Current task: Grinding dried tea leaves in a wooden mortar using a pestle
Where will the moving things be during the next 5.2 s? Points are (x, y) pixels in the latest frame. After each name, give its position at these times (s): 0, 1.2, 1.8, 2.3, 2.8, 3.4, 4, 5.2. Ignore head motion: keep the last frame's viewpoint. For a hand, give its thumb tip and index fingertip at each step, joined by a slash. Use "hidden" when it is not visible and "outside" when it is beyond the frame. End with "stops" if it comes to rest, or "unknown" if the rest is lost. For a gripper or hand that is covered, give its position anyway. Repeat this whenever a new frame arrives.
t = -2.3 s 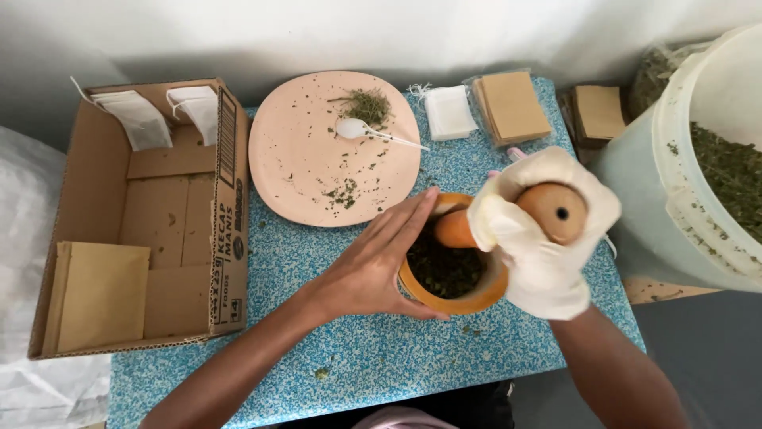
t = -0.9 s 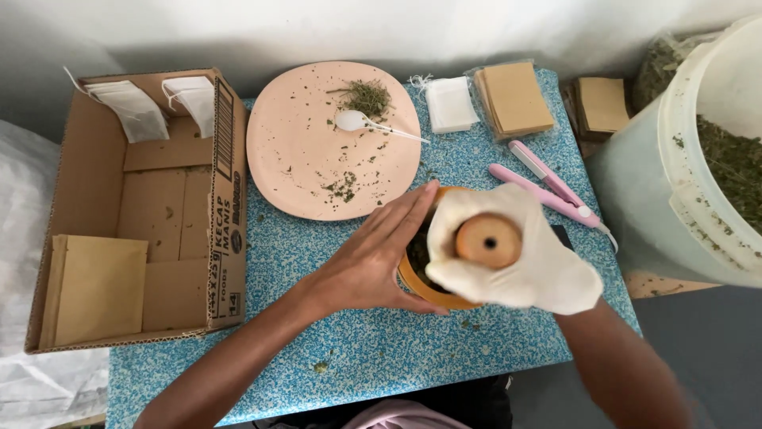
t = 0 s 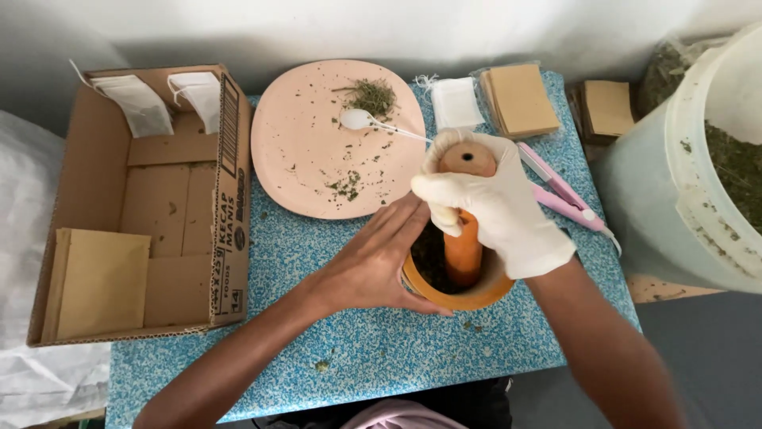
wooden pestle: (463, 224) (481, 216) (486, 222) (499, 232) (486, 206) (503, 211) (498, 244) (501, 217)
left hand: (443, 320)/(434, 201) (446, 323)/(437, 185) stops
right hand: (415, 190)/(432, 186) (480, 162)/(499, 169) (455, 191)/(469, 197) (441, 211)/(461, 212) (466, 174)/(475, 156) (501, 148)/(518, 154) (540, 208)/(540, 217) (527, 173)/(527, 179)

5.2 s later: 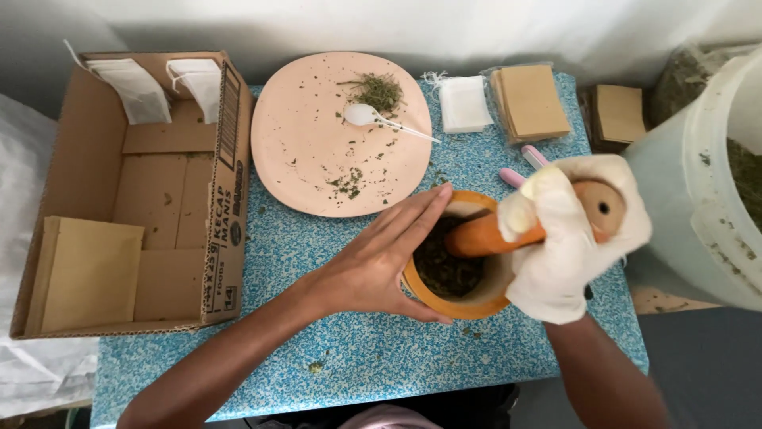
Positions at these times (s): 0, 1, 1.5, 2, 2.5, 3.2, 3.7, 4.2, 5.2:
wooden pestle: (512, 228) (515, 222) (499, 229) (513, 225) (498, 236) (486, 214) (508, 251) (487, 215) (517, 250)
right hand: (543, 182)/(542, 188) (530, 181)/(532, 196) (504, 171)/(510, 196) (525, 176)/(526, 189) (481, 170)/(494, 204) (450, 153)/(468, 165) (513, 222)/(532, 222) (492, 157)/(505, 177) (531, 201)/(529, 217)

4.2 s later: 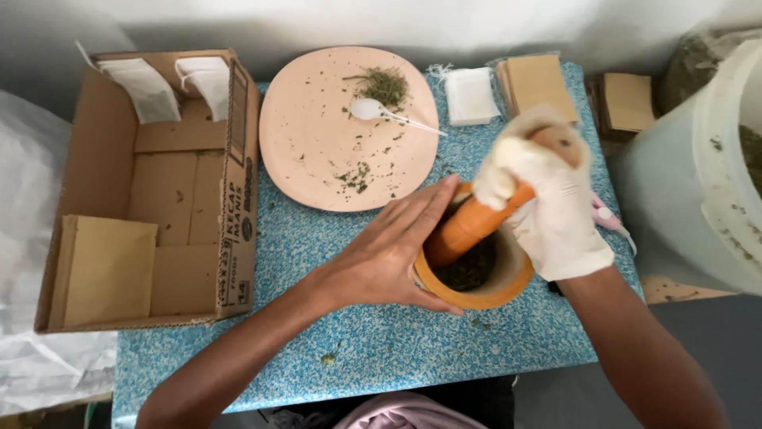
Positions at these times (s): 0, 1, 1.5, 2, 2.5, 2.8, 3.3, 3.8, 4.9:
wooden pestle: (494, 205) (524, 238) (539, 247) (506, 209) (555, 224) (497, 222) (503, 240) (533, 230) (505, 208)
right hand: (498, 148)/(511, 167) (537, 191)/(535, 205) (553, 211)/(566, 221) (542, 140)/(557, 160) (547, 184)/(552, 185) (497, 177)/(505, 174) (492, 208)/(497, 217) (535, 192)/(544, 209) (478, 144)/(493, 152)

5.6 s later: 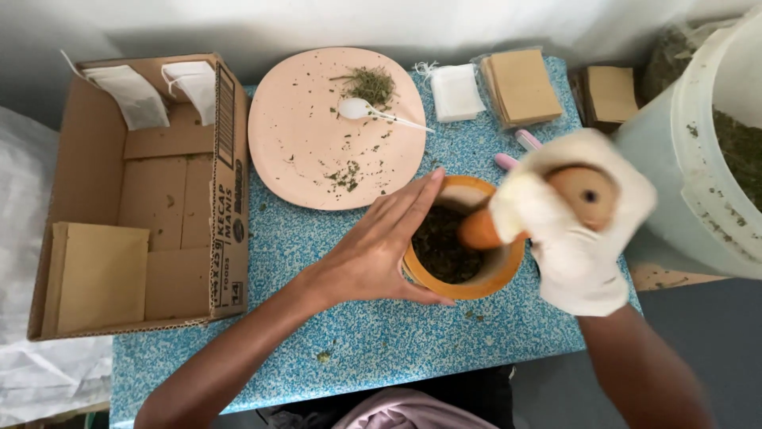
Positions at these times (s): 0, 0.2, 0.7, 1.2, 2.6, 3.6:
wooden pestle: (524, 216) (493, 221) (504, 239) (474, 217) (481, 221) (482, 215)
right hand: (514, 182)/(511, 190) (471, 171)/(480, 189) (477, 213)/(500, 207) (471, 162)/(479, 183) (458, 182)/(470, 192) (456, 183)/(464, 192)

